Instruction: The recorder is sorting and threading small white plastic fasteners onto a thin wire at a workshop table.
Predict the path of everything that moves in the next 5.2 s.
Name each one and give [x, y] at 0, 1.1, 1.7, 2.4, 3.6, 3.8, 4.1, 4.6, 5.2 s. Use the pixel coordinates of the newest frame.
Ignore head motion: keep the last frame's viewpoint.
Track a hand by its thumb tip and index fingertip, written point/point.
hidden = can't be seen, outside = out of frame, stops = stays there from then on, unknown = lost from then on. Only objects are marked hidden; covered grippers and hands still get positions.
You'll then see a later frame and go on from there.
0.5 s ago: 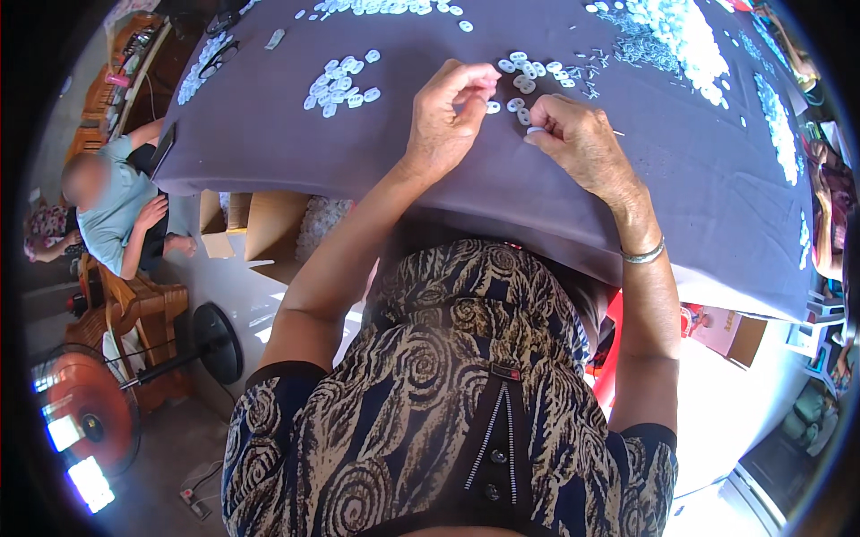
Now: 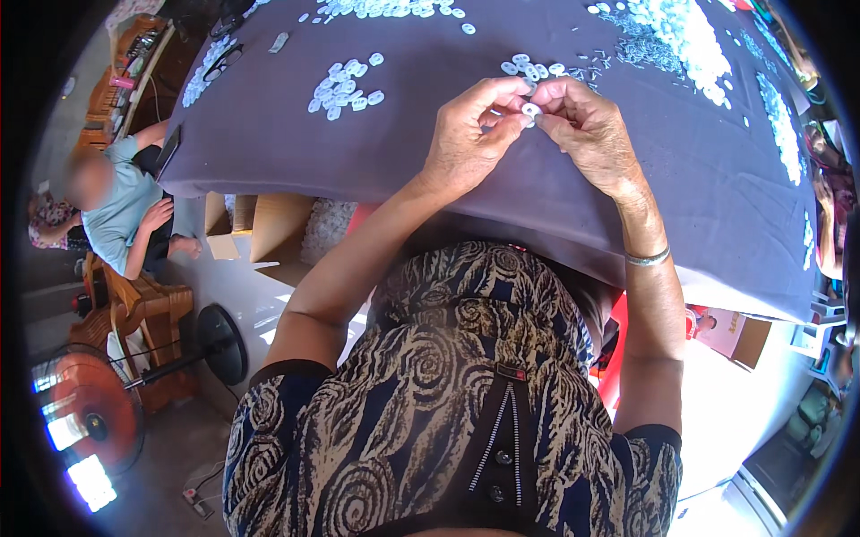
small white oval plastic fastener: [531, 113] [530, 140] stops
left hand: [523, 117]/[529, 90] [497, 104]/[496, 100] [500, 99]/[498, 95] [489, 91]/[488, 88] [528, 120]/[526, 93] [526, 126]/[530, 93] [526, 124]/[532, 95] [530, 114]/[538, 108] [527, 113]/[534, 93]
right hand: [542, 116]/[533, 104] [598, 101]/[601, 97] [592, 101]/[597, 100] [593, 86]/[590, 79] [537, 109]/[535, 109] [535, 113]/[535, 112] [539, 113]/[541, 114] stops

